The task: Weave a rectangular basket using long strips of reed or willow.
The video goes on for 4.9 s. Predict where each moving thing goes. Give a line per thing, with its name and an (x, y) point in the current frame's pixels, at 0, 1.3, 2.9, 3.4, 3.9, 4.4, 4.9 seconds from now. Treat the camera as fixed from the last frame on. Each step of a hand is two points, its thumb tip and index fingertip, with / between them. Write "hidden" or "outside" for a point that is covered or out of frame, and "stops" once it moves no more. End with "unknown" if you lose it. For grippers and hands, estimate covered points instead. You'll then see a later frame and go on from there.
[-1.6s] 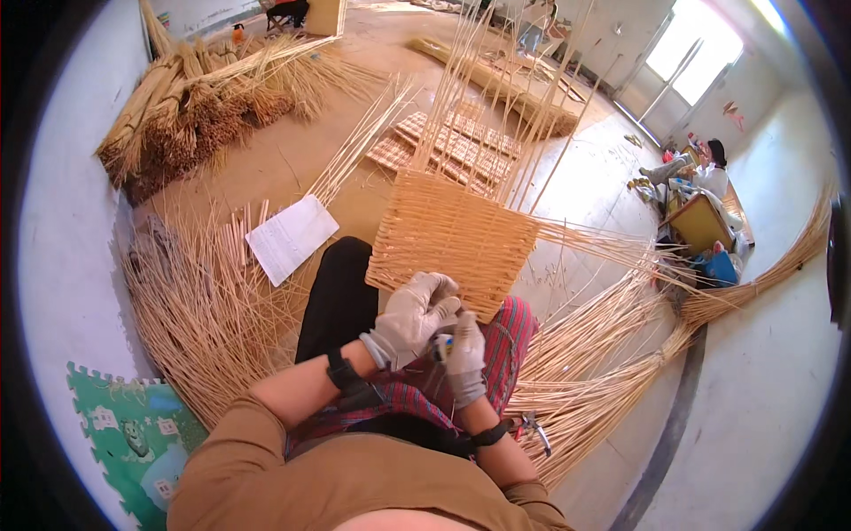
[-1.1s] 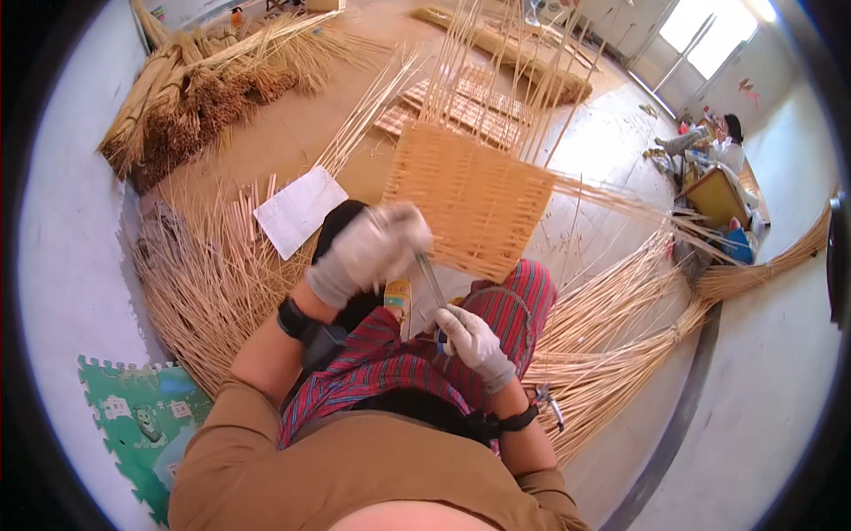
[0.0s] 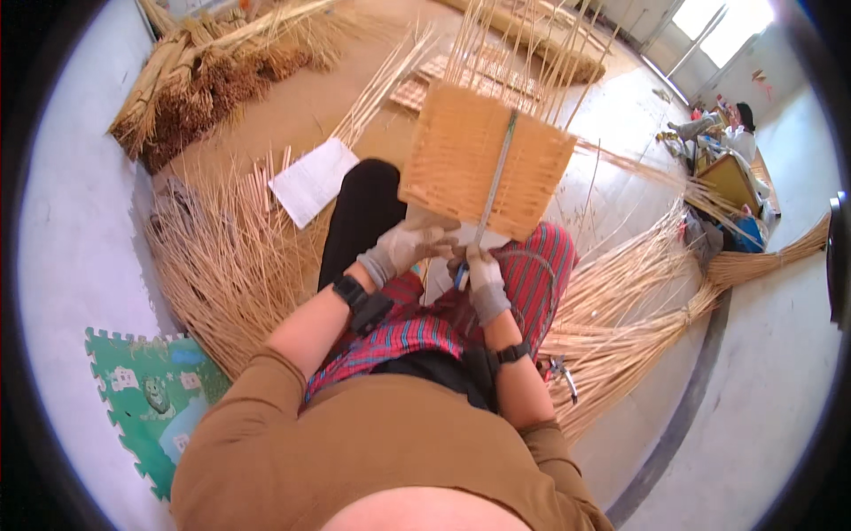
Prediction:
rectangular woven reed basket: (484, 162) (470, 197) (479, 185) (491, 193) (471, 189) (492, 208) (475, 206)
blue tape measure: (461, 275) (585, 223) hidden (527, 378) stops
left hand: (438, 229)/(450, 224) (399, 142)/(403, 143) (473, 191)/(481, 167) (439, 164)/(444, 143) (508, 213)/(522, 173) (455, 196)/(455, 152) (377, 199)/(385, 167)
right hand: (470, 243)/(456, 251) (580, 199)/(583, 208) (518, 286)/(516, 275) (593, 325)/(589, 322) (524, 233)/(535, 218) (466, 224)/(480, 202) (436, 199)/(438, 186)

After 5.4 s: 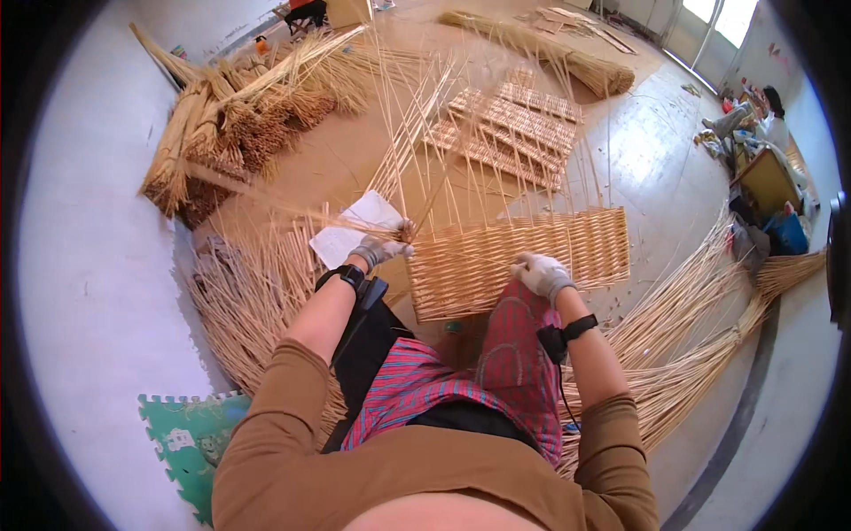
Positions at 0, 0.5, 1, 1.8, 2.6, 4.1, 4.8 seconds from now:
rectangular woven reed basket: (519, 259) (519, 255) (517, 247) (489, 253) (478, 262) (477, 251) (503, 284)
left hand: (410, 252)/(412, 229) (423, 254)/(413, 240) (421, 241)/(411, 221) (376, 205)/(363, 215) (367, 206)/(341, 223) (378, 221)/(364, 229) (414, 252)/(409, 239)
right hand: (514, 268)/(518, 255) (578, 259)/(584, 242) (600, 270)/(596, 255) (584, 263)/(598, 262) (586, 223)/(579, 232) (552, 255)/(569, 239) (587, 311)/(607, 295)

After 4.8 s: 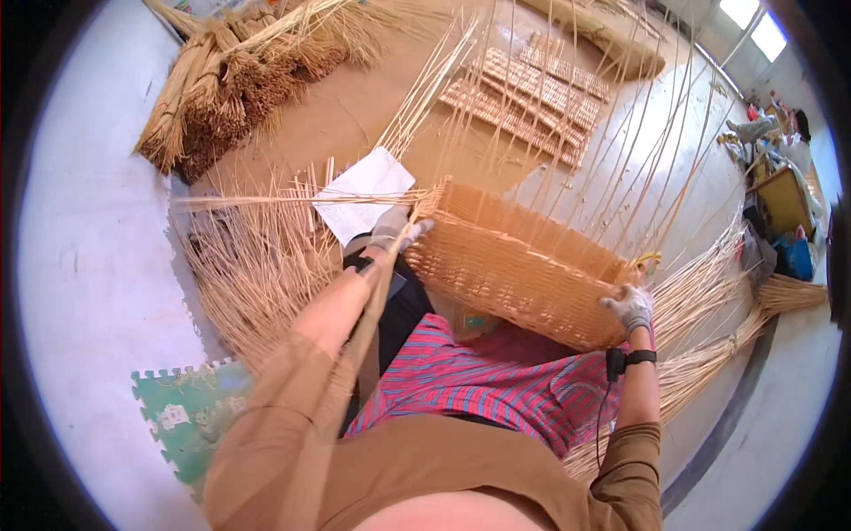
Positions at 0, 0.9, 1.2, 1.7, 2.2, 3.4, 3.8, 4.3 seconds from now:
rectangular woven reed basket: (521, 265) (523, 263) (537, 267) (532, 264) (542, 254) (543, 268) (535, 262) (532, 258)
left hand: (430, 222)/(425, 207) (424, 225)/(407, 221) (428, 233)/(417, 226) (421, 222)/(417, 209) (451, 259)/(461, 209) (452, 230)/(459, 211) (519, 231)/(512, 230) (506, 233)/(506, 229)
right hand: (603, 304)/(624, 290) (409, 270)/(404, 259) (374, 257)/(355, 235) (510, 236)/(516, 236) (510, 172)/(516, 150) (480, 211)/(485, 223) (538, 267)/(538, 263) (486, 248)/(488, 249)

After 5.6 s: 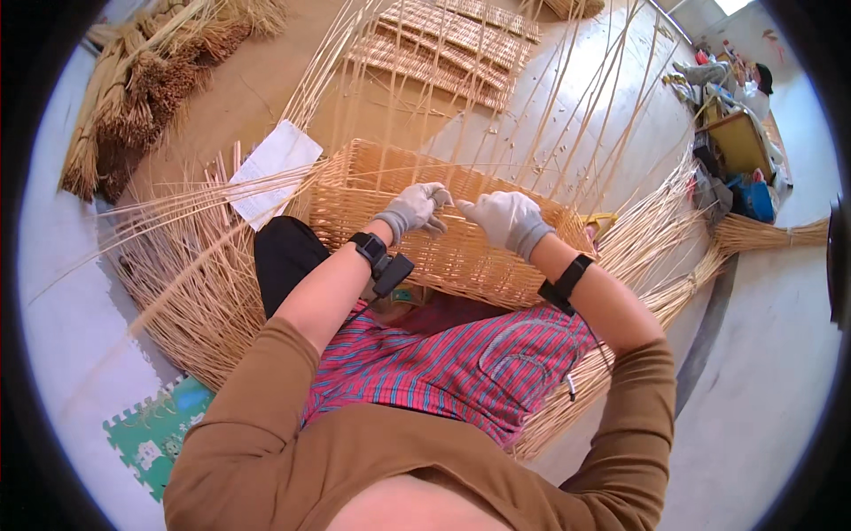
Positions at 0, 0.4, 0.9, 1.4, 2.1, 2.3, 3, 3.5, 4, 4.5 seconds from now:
thin reed strip: (459, 204) (453, 284) (434, 292) (376, 190) (345, 249) (394, 273) (345, 259) hidden hidden hidden
left hand: (448, 193)/(449, 204) (452, 193)/(453, 204) (445, 226)/(461, 217) (399, 184)/(408, 184) (398, 197)/(395, 201) (410, 213)/(404, 201) (399, 226)/(411, 220) (388, 199)/(399, 183) (219, 319)/(206, 310) (324, 176)/(322, 172)
right hand: (481, 218)/(464, 207) (465, 226)/(457, 219) (443, 278)/(432, 276) (432, 202)/(434, 194) (413, 190)/(437, 196) (423, 192)/(430, 192) (433, 196)/(429, 178) (449, 205)/(425, 189) (424, 213)/(429, 184) (308, 220)/(301, 206)

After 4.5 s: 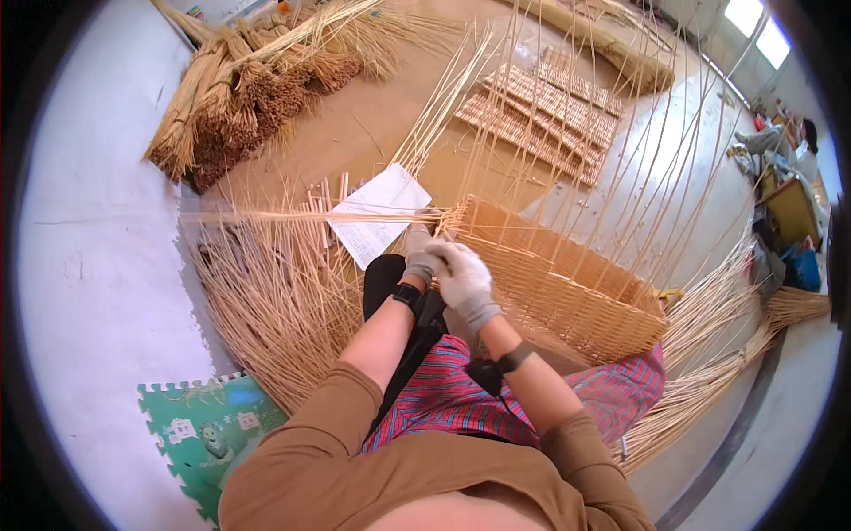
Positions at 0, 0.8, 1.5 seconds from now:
left hand: (448, 226)/(445, 222) (445, 234)/(442, 220) (475, 224)/(463, 212)
right hand: (434, 262)/(430, 248) (497, 257)/(493, 251) (504, 206)/(509, 206)

